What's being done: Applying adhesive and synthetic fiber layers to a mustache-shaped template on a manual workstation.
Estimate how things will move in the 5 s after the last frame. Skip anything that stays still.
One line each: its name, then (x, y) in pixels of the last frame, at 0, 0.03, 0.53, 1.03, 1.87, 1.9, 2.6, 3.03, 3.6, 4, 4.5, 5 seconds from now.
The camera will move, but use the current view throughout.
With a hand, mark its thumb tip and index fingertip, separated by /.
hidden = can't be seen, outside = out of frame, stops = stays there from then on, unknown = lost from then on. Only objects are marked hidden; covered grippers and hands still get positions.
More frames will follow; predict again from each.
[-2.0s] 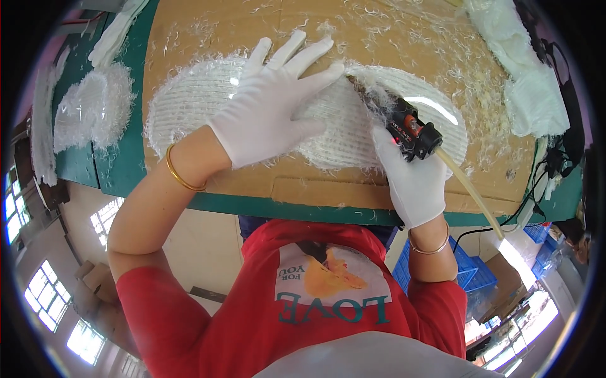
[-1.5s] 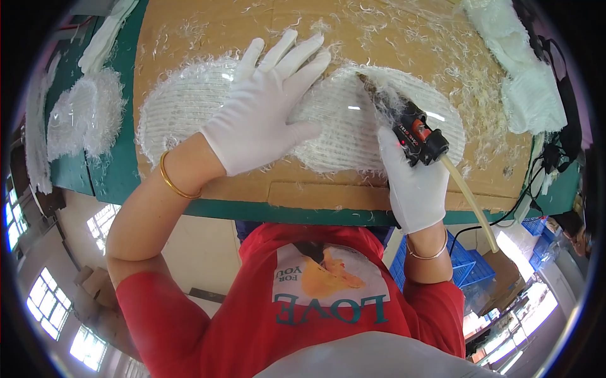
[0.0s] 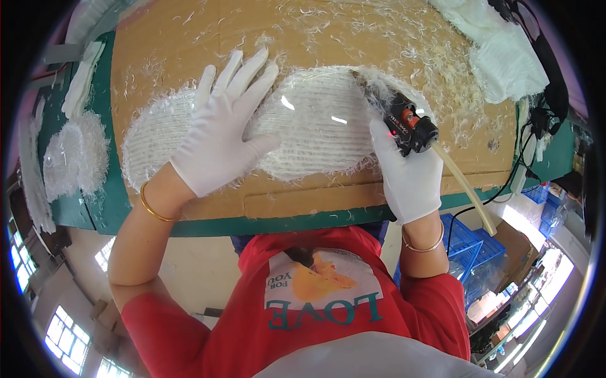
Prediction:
black and orange hot glue gun: (401, 113) (403, 114) (418, 130) (408, 135) (396, 132) (398, 132) (416, 129) (428, 124) (420, 138) (418, 142) (417, 142) (424, 139)
mustache-shaped clear template with white fuzzy fabric: (279, 128) (279, 128) (273, 137) (267, 133) (284, 138) (284, 138) (284, 138) (288, 136) (287, 133) (303, 140) (306, 142) (300, 147)
right hand: (373, 129)/(382, 112) (375, 129)/(383, 113) (395, 145)/(394, 136) (382, 154)/(378, 135) (371, 154)/(367, 130) (371, 154)/(367, 130) (395, 148)/(385, 129) (401, 139)/(393, 129) (396, 148)/(387, 133) (391, 159)/(384, 137) (396, 151)/(387, 133) (402, 152)/(392, 134)

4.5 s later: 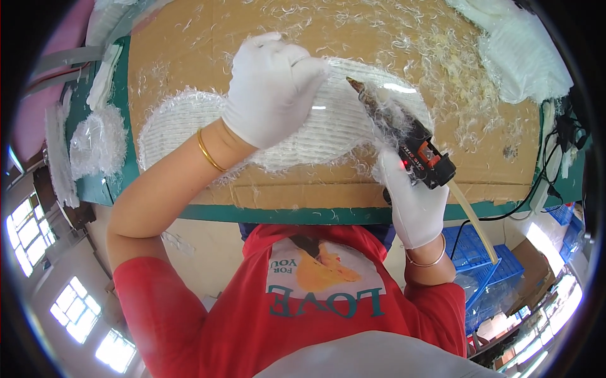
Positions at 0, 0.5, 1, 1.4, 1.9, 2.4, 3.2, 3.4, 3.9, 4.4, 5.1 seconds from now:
black and orange hot glue gun: (411, 141) (422, 139) (458, 155) (409, 119) (397, 111) (427, 121) (431, 124) (439, 132) (450, 150) (442, 151) (384, 178)
left hand: (317, 71)/(318, 67) (298, 138)/(314, 94) (331, 101)/(327, 43) (325, 102)/(329, 48) (333, 100)/(330, 51) (332, 100)/(330, 50) (323, 98)/(330, 49) (321, 96)/(328, 49) (317, 99)/(331, 57) (327, 105)/(351, 33) (316, 99)/(363, 57)
right hand: (385, 149)/(380, 130) (394, 151)/(388, 132) (428, 167)/(429, 154) (376, 131)/(378, 111) (365, 125)/(373, 106) (399, 126)/(398, 118) (395, 127)/(398, 109) (411, 136)/(412, 122) (424, 152)/(422, 152) (417, 156)/(417, 147) (366, 189)/(387, 172)

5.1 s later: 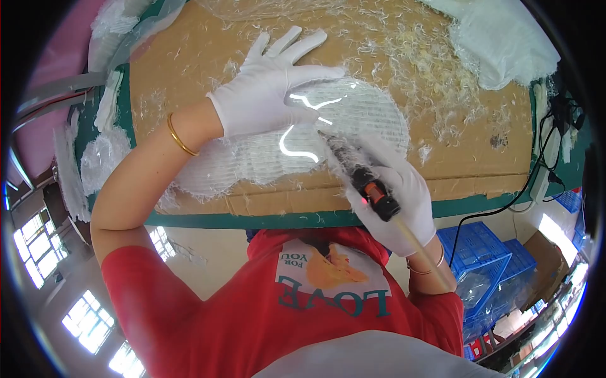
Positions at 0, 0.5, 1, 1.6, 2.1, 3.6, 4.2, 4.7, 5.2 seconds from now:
black and orange hot glue gun: (365, 180) (371, 180) (428, 166) (440, 167) (435, 167) (438, 173) (440, 162) (438, 185) (438, 191)
mustache-shaped clear template with white fuzzy fabric: (279, 142) (279, 143) (280, 142) (282, 146) (289, 147) (304, 160) (299, 159) (297, 157) (295, 153)
left hand: (301, 112)/(339, 68) (297, 114)/(331, 83) (306, 103)/(357, 64) (318, 100)/(371, 78) (321, 103)/(378, 74) (321, 129)/(347, 96) (319, 126)/(345, 95) (328, 138)/(346, 94) (332, 133)/(342, 93)
right hand: (351, 192)/(367, 174) (351, 193)/(367, 176) (399, 177)/(396, 166) (414, 181)/(406, 172) (407, 176)/(413, 159) (411, 170)/(414, 153) (410, 175)/(415, 163) (411, 192)/(415, 174) (409, 198)/(418, 173)

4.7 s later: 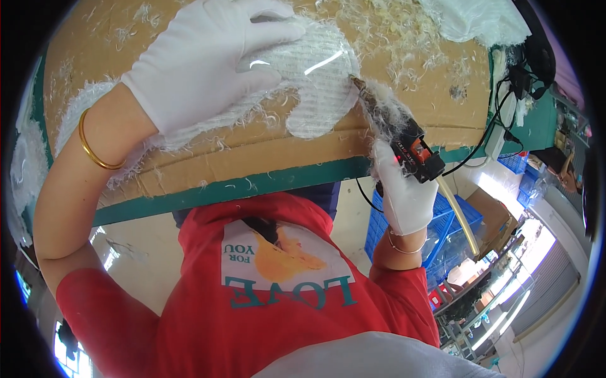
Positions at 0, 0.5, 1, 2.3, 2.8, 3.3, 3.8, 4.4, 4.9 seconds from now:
black and orange hot glue gun: (404, 135) (405, 144) (386, 160) (378, 170) (360, 115) (378, 130) (385, 134) (367, 116) (385, 134)
mustache-shaped clear template with white fuzzy fabric: (232, 111) (230, 107) (224, 108) (219, 104) (211, 110) stops
left hand: (272, 83)/(297, 32) (278, 76)/(291, 31) (277, 72)/(289, 26) (273, 69)/(286, 24) (274, 71)/(294, 26) stops
right hand: (375, 144)/(376, 125) (373, 150)/(378, 123) (360, 172)/(366, 143) (353, 163)/(355, 123) (329, 134)/(337, 109) (350, 148)/(355, 126) (354, 146)/(361, 114) (339, 132)/(340, 100) (359, 150)/(362, 123)

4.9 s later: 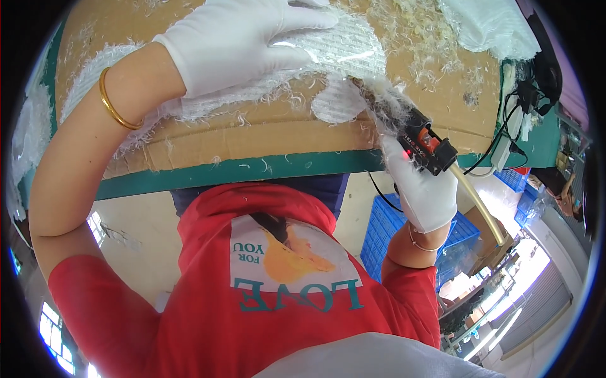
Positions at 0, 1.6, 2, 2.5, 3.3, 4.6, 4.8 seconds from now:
black and orange hot glue gun: (412, 130) (491, 130) stops
mustache-shaped clear template with white fuzzy fabric: (241, 90) (267, 74) (276, 65) (276, 84) (283, 79) (265, 106) (270, 102)
left hand: (310, 60)/(330, 20) (335, 54)/outside (338, 25)/(393, 1) (336, 61)/(381, 55) (348, 59)/(376, 63) (352, 60)/(442, 34) (362, 56)/outside
right hand: (383, 147)/(386, 123) (486, 133)/(511, 128) (416, 84)/(440, 61) (399, 101)/(404, 60) (385, 92)/(402, 86) (347, 165)/(351, 159) (350, 161)/(360, 159)

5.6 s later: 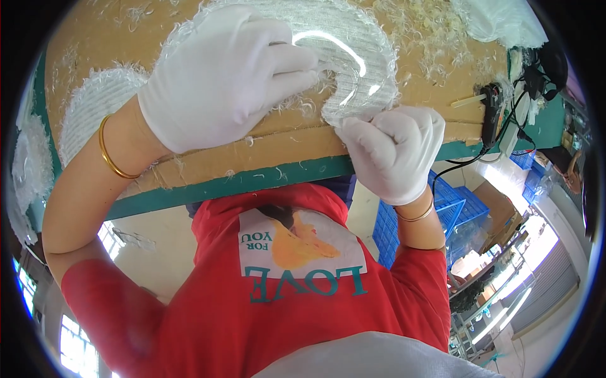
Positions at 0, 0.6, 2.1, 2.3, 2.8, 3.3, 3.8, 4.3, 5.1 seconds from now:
mustache-shaped clear template with white fuzzy fabric: (275, 28) (285, 24) (248, 93) (240, 103) (260, 91) (255, 91) (256, 73) (258, 76) (282, 28)
left hand: (267, 84)/(309, 73) (294, 139)/(338, 102) (351, 56)/(428, 37) (352, 72)/(417, 55) (375, 71)/(365, 66) (374, 69)/(364, 64) (355, 47)/(400, 53) (347, 39)/(413, 66) (282, 74)/(321, 41)
right hand: (351, 128)/(349, 130) (401, 117)/(425, 80) (338, 107)/(352, 98) (351, 99)/(359, 105) (356, 106)/(366, 97) (372, 140)/(353, 95) (385, 137)/(367, 89) (353, 102)/(331, 74) (331, 64)/(367, 58)

